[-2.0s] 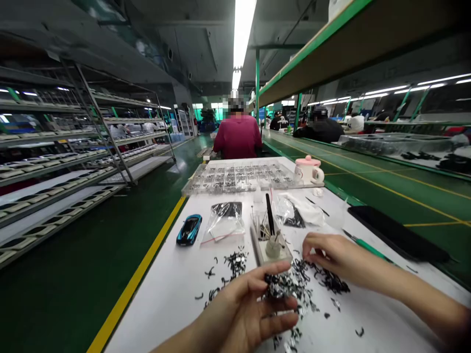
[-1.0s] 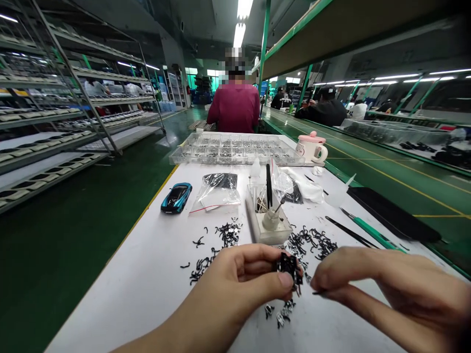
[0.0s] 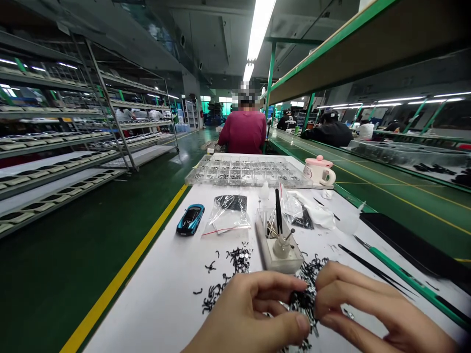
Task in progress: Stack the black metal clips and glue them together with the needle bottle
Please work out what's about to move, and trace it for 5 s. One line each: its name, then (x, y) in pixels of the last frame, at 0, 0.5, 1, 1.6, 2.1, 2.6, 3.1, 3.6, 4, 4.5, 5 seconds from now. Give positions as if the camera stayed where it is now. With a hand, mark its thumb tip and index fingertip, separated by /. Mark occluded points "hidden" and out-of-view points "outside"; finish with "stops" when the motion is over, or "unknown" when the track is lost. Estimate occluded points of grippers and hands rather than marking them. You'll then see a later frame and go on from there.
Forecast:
stack of black metal clips: (304, 305) (309, 305) (312, 312) (311, 317) (318, 324) (320, 327) (317, 321) (317, 320) (318, 325) (317, 325) (323, 327)
left hand: (332, 334)/(306, 289) (328, 313)/(314, 286) (318, 307)/(308, 296) (316, 313)/(289, 303) (320, 317)/(293, 308) (319, 316)/(290, 302) (319, 311)/(285, 304) (318, 309)/(286, 301) (324, 316)/(283, 304) (317, 317)/(280, 303) (329, 329)/(281, 310)
right hand: (320, 311)/(323, 329) (320, 307)/(323, 331) (317, 306)/(321, 331) (316, 311)/(325, 334) (318, 310)/(326, 330) (323, 314)/(336, 338) (320, 309)/(332, 336) (325, 315)/(325, 330) (319, 317)/(330, 337) (317, 309)/(330, 335) (322, 308)/(323, 328)

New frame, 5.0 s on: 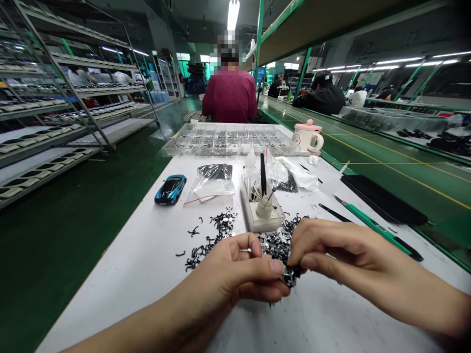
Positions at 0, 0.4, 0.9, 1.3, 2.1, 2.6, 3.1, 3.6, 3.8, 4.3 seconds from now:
stack of black metal clips: (291, 274) (289, 272) (287, 272) (286, 269) (283, 263) (284, 260) (283, 267) (283, 264) (285, 266) (292, 256)
left hand: (296, 275)/(253, 264) (294, 280)/(252, 262) (289, 264)/(251, 262) (293, 275)/(249, 262) (287, 260)/(250, 257) (292, 276)/(250, 258) (287, 267)/(249, 258) (285, 263)/(258, 252) (284, 276)/(269, 255) (300, 278)/(269, 244)
right hand: (291, 258)/(291, 275) (291, 265)/(303, 284) (289, 260)/(303, 285) (292, 257)/(298, 280) (295, 261)/(293, 272) (295, 262)/(288, 257) (285, 273)/(291, 271) (288, 273)/(290, 269) (292, 275)/(289, 270) (294, 263)/(295, 254)

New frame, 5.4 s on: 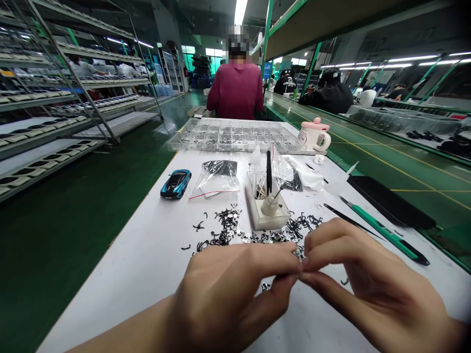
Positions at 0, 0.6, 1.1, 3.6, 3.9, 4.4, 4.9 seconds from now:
stack of black metal clips: (301, 267) (300, 281) (295, 281) (306, 315) (312, 319) (304, 269) (307, 267)
right hand: (304, 273)/(308, 277) (314, 283)/(305, 291) (316, 290)/(308, 295) (311, 314)/(298, 284) (315, 329)/(308, 288) (313, 285)/(310, 265) (330, 272)/(313, 272)

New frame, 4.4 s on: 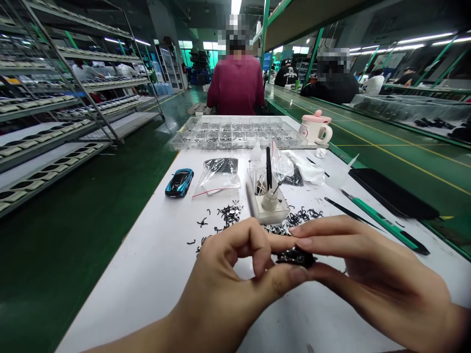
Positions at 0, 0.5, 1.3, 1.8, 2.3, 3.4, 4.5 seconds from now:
stack of black metal clips: (297, 258) (299, 257) (306, 263) (309, 266) (311, 289) (307, 270) (294, 254)
left hand: (304, 265)/(250, 278) (297, 268)/(265, 289) (299, 268)/(272, 296) (312, 282)/(278, 297) (300, 291)/(342, 281) (320, 293)/(332, 265) (297, 259)/(280, 235)
right hand: (306, 272)/(301, 254) (322, 261)/(303, 261) (318, 277)/(310, 261) (326, 272)/(310, 268) (336, 269)/(304, 282) (320, 261)/(304, 262) (292, 270)/(283, 253)

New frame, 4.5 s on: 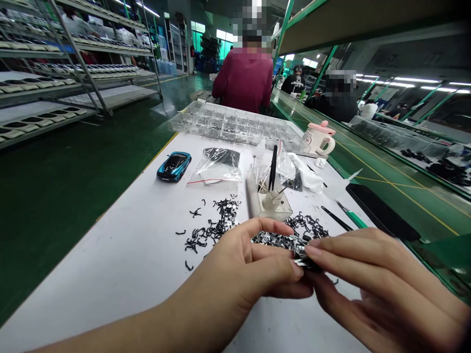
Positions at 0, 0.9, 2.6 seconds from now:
stack of black metal clips: (305, 259) (304, 264) (334, 282)
left hand: (311, 266)/(286, 236) (302, 277)/(318, 236) (317, 292)/(369, 266)
right hand: (303, 277)/(296, 257) (323, 261)/(307, 262) unknown

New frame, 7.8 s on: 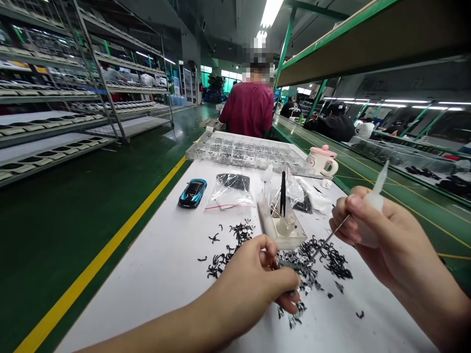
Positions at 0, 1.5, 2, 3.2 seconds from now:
white needle glue bottle: (370, 211) (370, 207) (355, 202) (322, 255)
thin metal pick: (330, 235) (332, 229) (308, 210) (297, 217)
right hand: (343, 198)/(354, 221) (342, 190)/(355, 215) (324, 192)/(332, 197) (305, 273)/(307, 281)

